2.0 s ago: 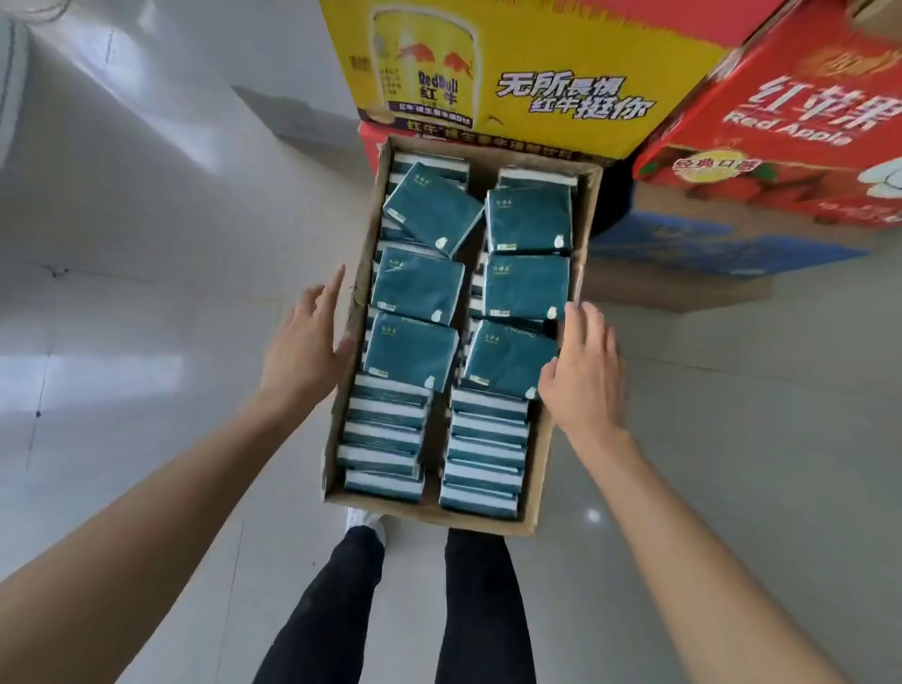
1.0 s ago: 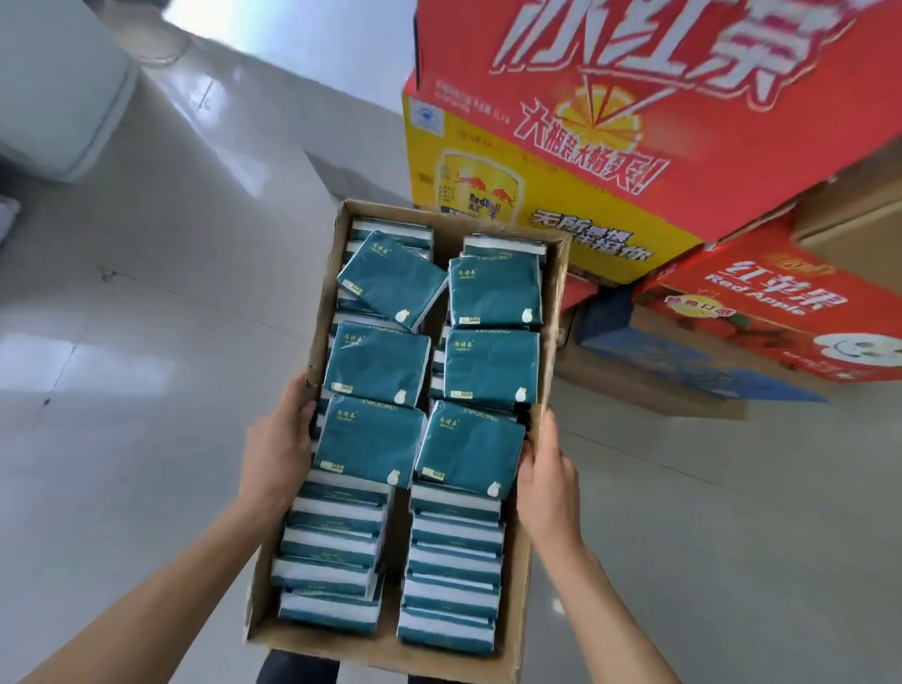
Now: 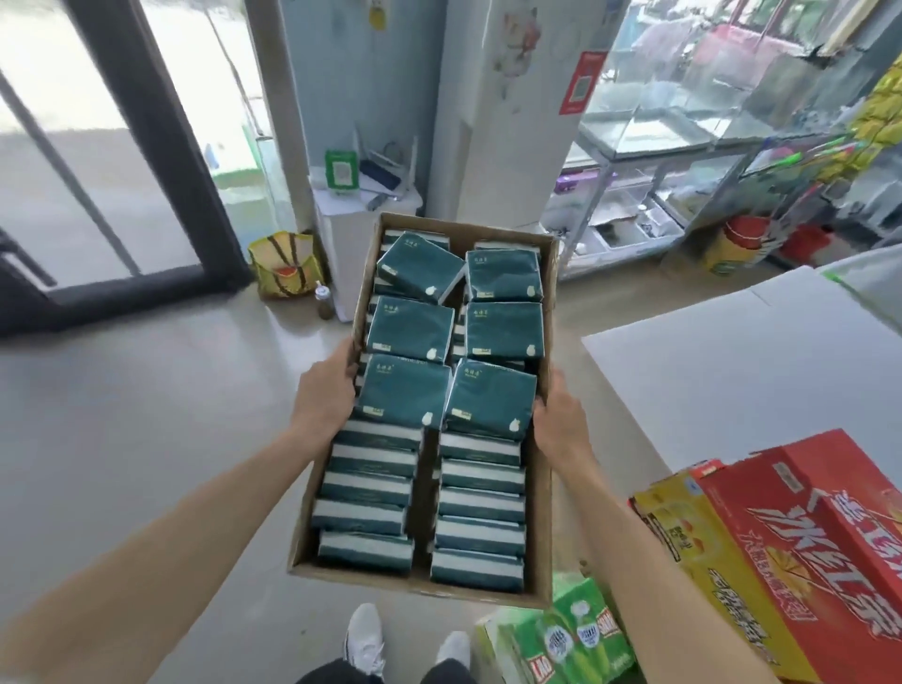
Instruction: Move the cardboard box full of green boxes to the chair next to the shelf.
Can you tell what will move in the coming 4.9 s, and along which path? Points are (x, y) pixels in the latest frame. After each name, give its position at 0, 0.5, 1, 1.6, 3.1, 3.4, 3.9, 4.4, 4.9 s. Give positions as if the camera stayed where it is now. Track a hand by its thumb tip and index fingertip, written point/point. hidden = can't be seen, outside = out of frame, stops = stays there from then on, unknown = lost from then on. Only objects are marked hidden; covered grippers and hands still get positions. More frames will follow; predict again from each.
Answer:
open cardboard box: (440, 402) (242, 369) outside outside hidden hidden hidden hidden hidden
left hand: (353, 363)/(365, 343) (100, 370)/(109, 346) outside outside unknown
right hand: (538, 397)/(539, 367) (327, 302)/(309, 273) (29, 314)/outside outside unknown

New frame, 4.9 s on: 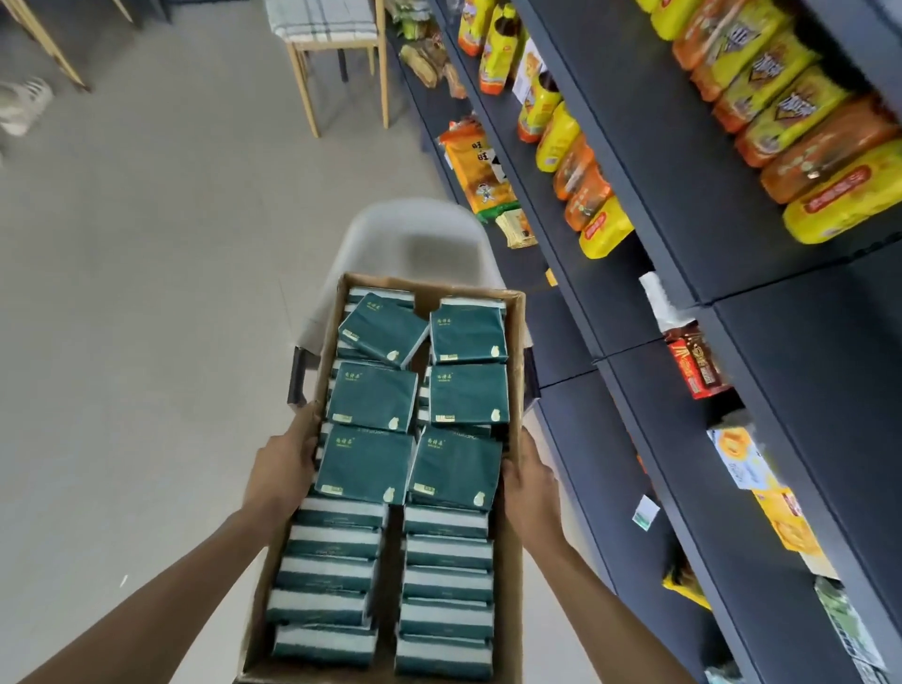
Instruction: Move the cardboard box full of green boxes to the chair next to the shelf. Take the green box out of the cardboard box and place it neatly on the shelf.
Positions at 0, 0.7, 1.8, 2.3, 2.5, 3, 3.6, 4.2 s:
open cardboard box: (400, 479) (413, 434) (414, 414) stops
green tissue pack: (382, 329) (382, 329) (397, 307) (681, 392) outside hidden outside outside
green tissue pack: (468, 334) (468, 334) (458, 302) (760, 414) outside hidden hidden outside
left hand: (300, 447)/(322, 406) (340, 423)/(348, 395) (377, 315)/(371, 290) unknown
right hand: (513, 463)/(516, 425) (484, 430)/(490, 397) (464, 316)/(478, 285) unknown

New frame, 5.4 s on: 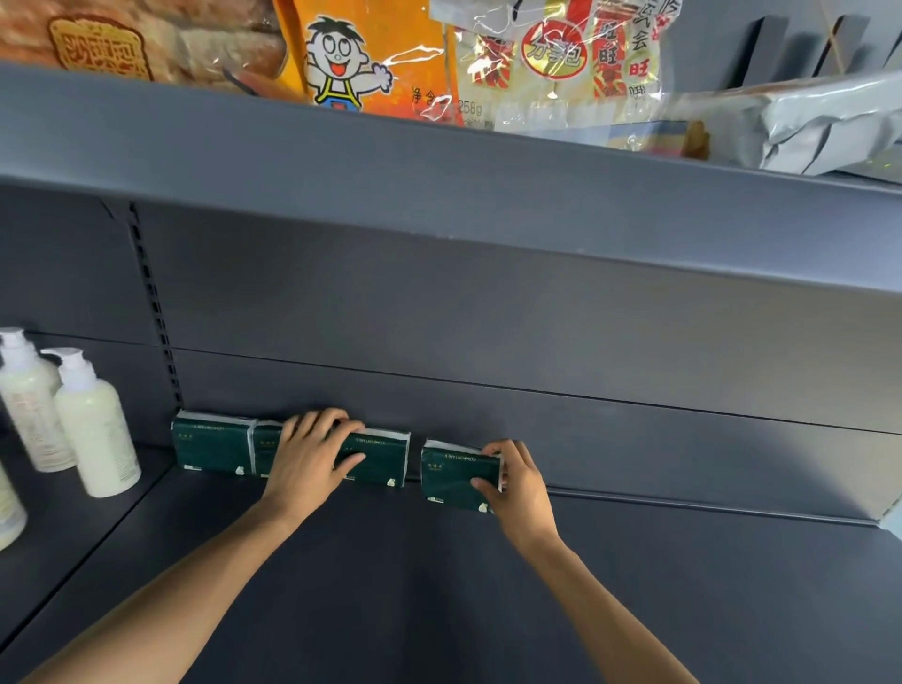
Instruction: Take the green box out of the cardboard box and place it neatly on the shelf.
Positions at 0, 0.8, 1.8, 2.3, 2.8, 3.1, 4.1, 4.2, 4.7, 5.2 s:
green tissue pack: (461, 477) (444, 466) stops
left hand: (359, 455)/(353, 429) (352, 453)/(353, 431) (373, 458)/(372, 410) (339, 531)/(325, 463) outside unknown
right hand: (478, 481)/(483, 459) (463, 473)/(467, 450) (461, 456)/(471, 416) (409, 516)/(407, 451) outside outside outside outside outside outside

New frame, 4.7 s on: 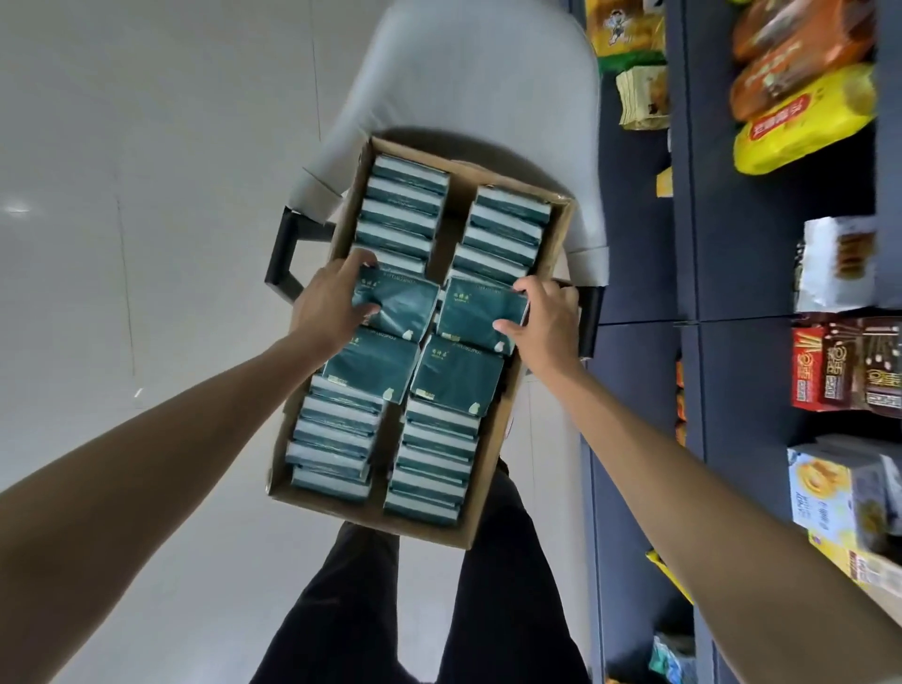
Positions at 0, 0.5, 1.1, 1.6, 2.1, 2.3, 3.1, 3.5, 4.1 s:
green tissue pack: (393, 302) (409, 259) hidden hidden hidden hidden hidden hidden hidden
green tissue pack: (482, 315) (554, 272) hidden hidden hidden hidden hidden hidden hidden
left hand: (379, 310)/(371, 269) (378, 261)/(390, 211) unknown
right hand: (499, 322)/(516, 292) (581, 281)/(595, 231) unknown

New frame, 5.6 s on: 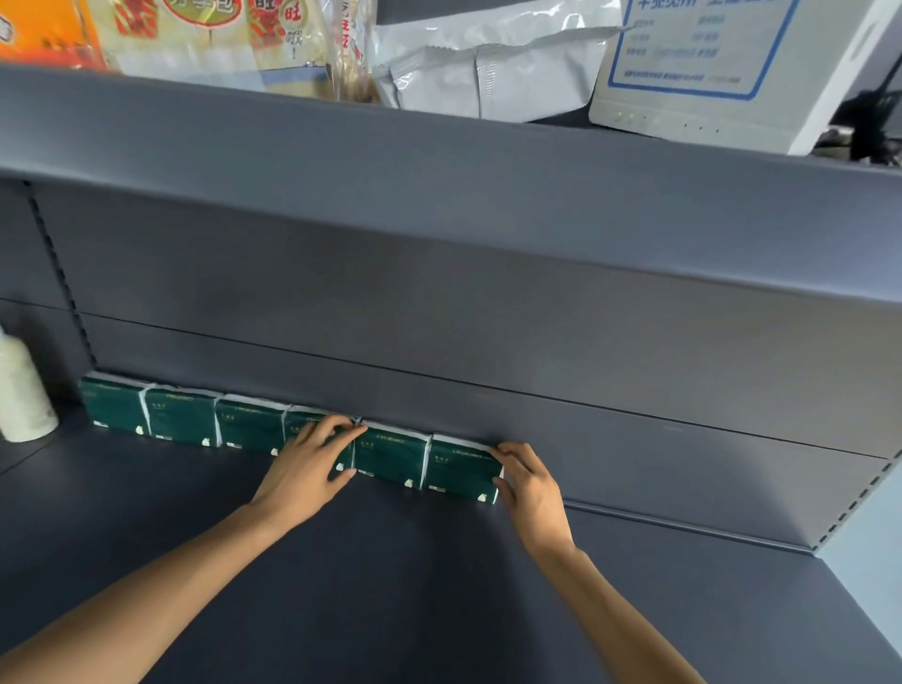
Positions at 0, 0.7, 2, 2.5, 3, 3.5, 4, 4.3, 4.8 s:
green tissue pack: hidden hidden outside outside outside outside outside outside (329, 679)
left hand: (354, 473)/(361, 427) (274, 498)/(277, 449) unknown
right hand: (505, 485)/(493, 455) (407, 480)/(404, 446) outside outside outside outside outside outside (373, 657)/(349, 611)

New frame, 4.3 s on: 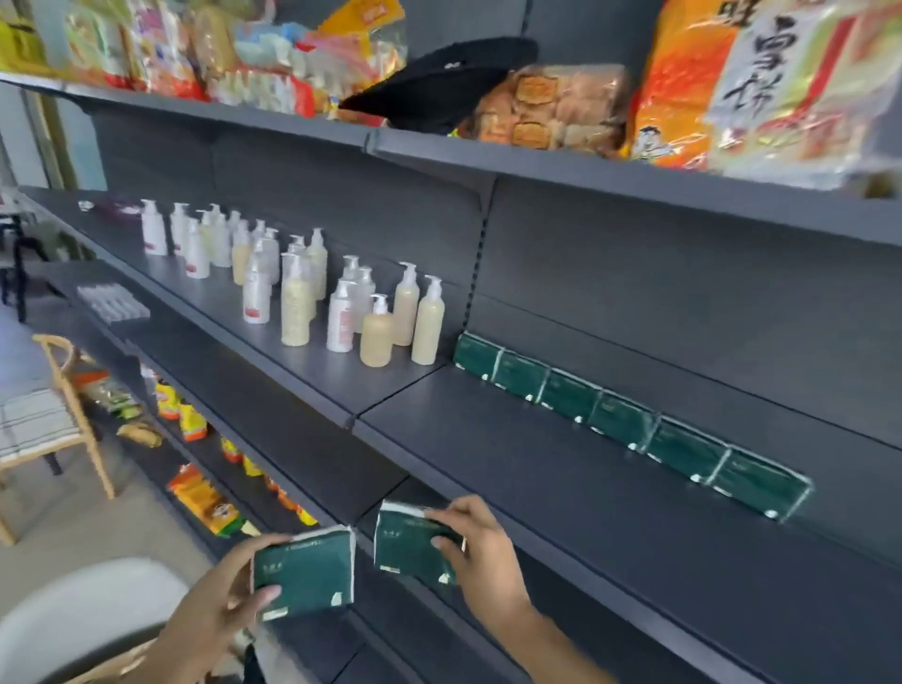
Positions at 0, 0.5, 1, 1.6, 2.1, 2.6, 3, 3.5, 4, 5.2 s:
green tissue pack: (304, 574) (635, 529) (863, 540) (878, 540) (858, 523) (876, 522) (877, 523) (874, 523) (879, 522) outside
green tissue pack: (417, 543) (759, 554) outside outside outside outside outside outside outside outside
left hand: (282, 588)/(289, 544) (599, 535)/(626, 490) (828, 538)/(863, 503) (848, 541)/(868, 507) (821, 522)/(836, 491) (847, 511)/(855, 490) (842, 511)/(843, 491) (828, 518)/(846, 494) (827, 505)/(835, 487) (797, 514)/(793, 460)
right hand: (438, 543)/(424, 517) (776, 556)/(759, 520) outside outside outside outside outside outside outside (895, 545)/(899, 502)

